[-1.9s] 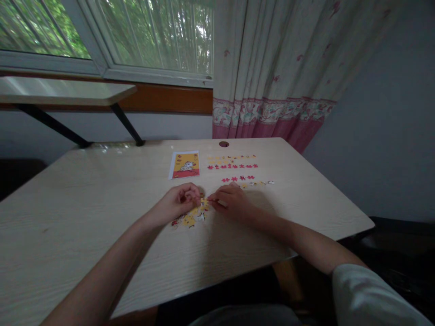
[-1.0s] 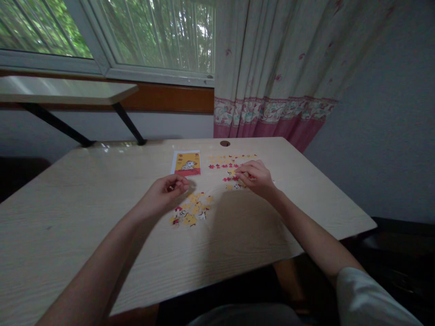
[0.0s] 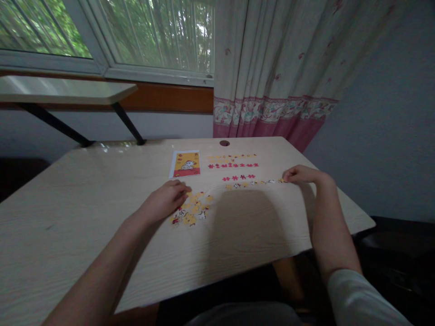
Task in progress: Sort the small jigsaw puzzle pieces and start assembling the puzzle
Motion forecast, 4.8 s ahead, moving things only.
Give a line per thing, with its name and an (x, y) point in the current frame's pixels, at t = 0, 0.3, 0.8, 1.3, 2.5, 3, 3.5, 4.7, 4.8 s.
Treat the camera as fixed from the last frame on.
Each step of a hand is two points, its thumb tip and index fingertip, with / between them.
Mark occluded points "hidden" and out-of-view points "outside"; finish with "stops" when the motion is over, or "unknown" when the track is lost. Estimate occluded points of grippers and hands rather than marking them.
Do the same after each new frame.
yellow puzzle piece: hidden hidden hidden hidden (208, 200) (244, 163) (235, 177) (230, 193) (230, 194)
left hand: (187, 195)/(192, 194) (187, 195)/(187, 193) (186, 196)/(186, 195) (184, 197)/(185, 196) (209, 204)/(206, 200) (190, 192)/(190, 195) (190, 200)/(195, 196) stops
right hand: (285, 183)/(287, 184) (283, 183)/(286, 184) (279, 182)/(280, 182) (260, 174)/(259, 175) (214, 202)/(215, 202) (248, 165)/(246, 165) (240, 177)/(240, 177) (234, 192)/(231, 194) (233, 192)/(231, 195)

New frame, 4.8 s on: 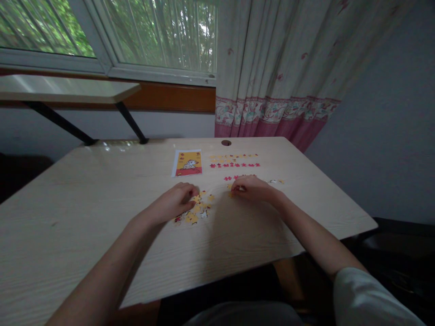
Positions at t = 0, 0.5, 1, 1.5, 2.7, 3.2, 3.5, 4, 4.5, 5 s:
yellow puzzle piece: (197, 199) (203, 194) (212, 198) (213, 197) (239, 170) (241, 193) stops
yellow puzzle piece with red spot: hidden hidden hidden hidden hidden hidden hidden hidden (192, 193) (212, 195)
left hand: (194, 202)/(196, 198) (203, 198)/(199, 199) (211, 200)/(210, 197) (209, 196)/(207, 194) (200, 196)/(205, 192) (193, 193)/(195, 191) (192, 192)/(193, 189) (193, 192)/(194, 192) (192, 193)/(189, 193) (211, 195)/(208, 195)
right hand: (235, 192)/(233, 194) (231, 195)/(229, 197) (219, 201)/(216, 200) (219, 198)/(218, 199) (244, 172)/(245, 173) (249, 192)/(248, 194) (249, 192)/(248, 194) (247, 188)/(245, 191) (232, 195)/(231, 197) (219, 197)/(217, 195)

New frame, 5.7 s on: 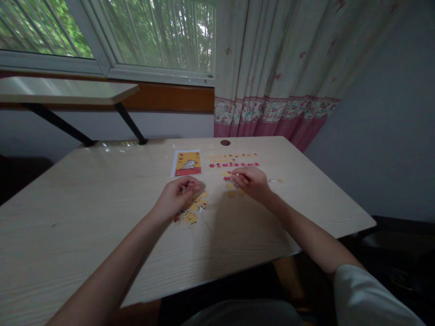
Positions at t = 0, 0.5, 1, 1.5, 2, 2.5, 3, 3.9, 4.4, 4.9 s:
yellow puzzle piece with red spot: (230, 173) (238, 166) (244, 157) (239, 161) stops
yellow puzzle piece: hidden (205, 194) (205, 194) (205, 194) (205, 194) (205, 194) (208, 199) (209, 190) (236, 164) (240, 163)
left hand: (200, 187)/(200, 187) (186, 185)/(188, 185) (186, 186)/(187, 187) (186, 186)/(187, 188) (190, 189)/(191, 191) (201, 198)/(201, 195) (204, 198)/(205, 200) (206, 192)/(206, 196) (178, 205)/(180, 192) (182, 202)/(180, 195)
right hand: (232, 177)/(231, 176) (240, 170)/(238, 169) (246, 158)/(245, 157) (242, 161)/(242, 161) (243, 160)/(241, 160) (212, 198)/(205, 193) (213, 199)/(213, 197) (214, 190)/(215, 189) (241, 165)/(240, 166) (245, 164)/(244, 165)

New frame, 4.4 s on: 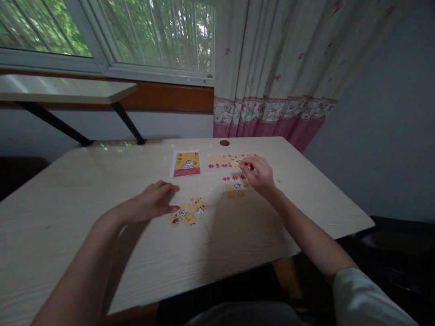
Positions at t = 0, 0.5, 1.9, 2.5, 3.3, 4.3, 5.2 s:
yellow puzzle piece: (235, 164) (240, 164) (250, 192) stops
yellow puzzle piece: hidden hidden (204, 195) (204, 194) (210, 198) (236, 168) (262, 192)
left hand: (177, 206)/(178, 192) (180, 203)/(179, 196) (207, 196)/(208, 193) (203, 196)/(202, 193) (209, 200)/(209, 198) (196, 210)/(200, 205) (198, 209)/(200, 205)
right hand: (240, 166)/(239, 166) (245, 165)/(243, 165) (259, 188)/(257, 192) (226, 198)/(223, 200) (214, 201)/(212, 197) (242, 170)/(240, 170) (266, 190)/(265, 191)

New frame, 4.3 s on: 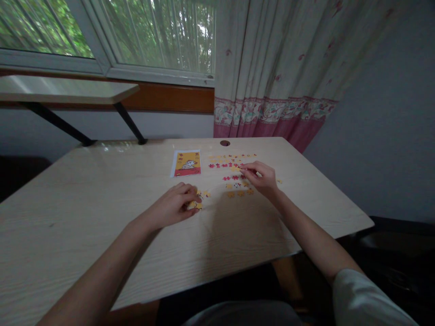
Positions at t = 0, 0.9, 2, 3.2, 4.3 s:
yellow puzzle piece: (237, 168) (262, 192) hidden (258, 190) (258, 190)
yellow puzzle piece with dark tip: hidden (196, 203) (206, 194) (208, 192) (223, 175)
left hand: (197, 209)/(201, 204) (198, 208)/(201, 204) (208, 195)/(209, 191) (208, 196)/(206, 190) (188, 186)/(190, 184)
right hand: (242, 170)/(240, 170) (266, 190)/(265, 191) (220, 194)/(216, 193) (209, 198)/(211, 190) (230, 176)/(229, 177)

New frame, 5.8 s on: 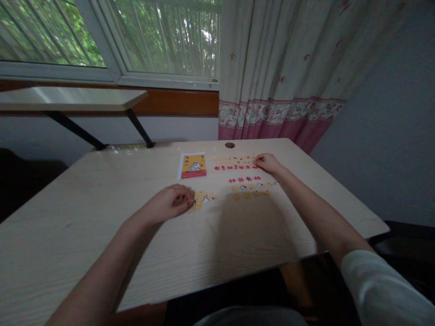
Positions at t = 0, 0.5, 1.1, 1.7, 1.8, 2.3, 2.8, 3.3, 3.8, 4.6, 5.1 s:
red and yellow puzzle piece: (196, 197) (203, 190) (213, 187) (211, 192) (211, 193) (213, 197) (234, 172) (242, 162) (256, 162) stops
white puzzle piece with black lines: hidden hidden hidden hidden hidden hidden (192, 203) (194, 203) (194, 203) (203, 190) (210, 195)
left hand: (192, 202)/(190, 205) (201, 190)/(202, 192) (210, 192)/(211, 192) (211, 195)/(208, 196) (210, 195)/(207, 196) (213, 197)/(211, 201) (193, 208)/(182, 209) (195, 213)/(185, 210) (197, 208)/(188, 206) (204, 189)/(203, 192) (210, 196)/(208, 198)
right hand: (254, 163)/(254, 164) (223, 185)/(220, 188) (216, 189)/(219, 192) (214, 193)/(213, 193) (215, 194)/(213, 188) (216, 201)/(211, 192) (235, 174)/(232, 166) (247, 161)/(245, 155) (257, 163)/(257, 162) (220, 191)/(217, 191) (216, 197)/(216, 196)

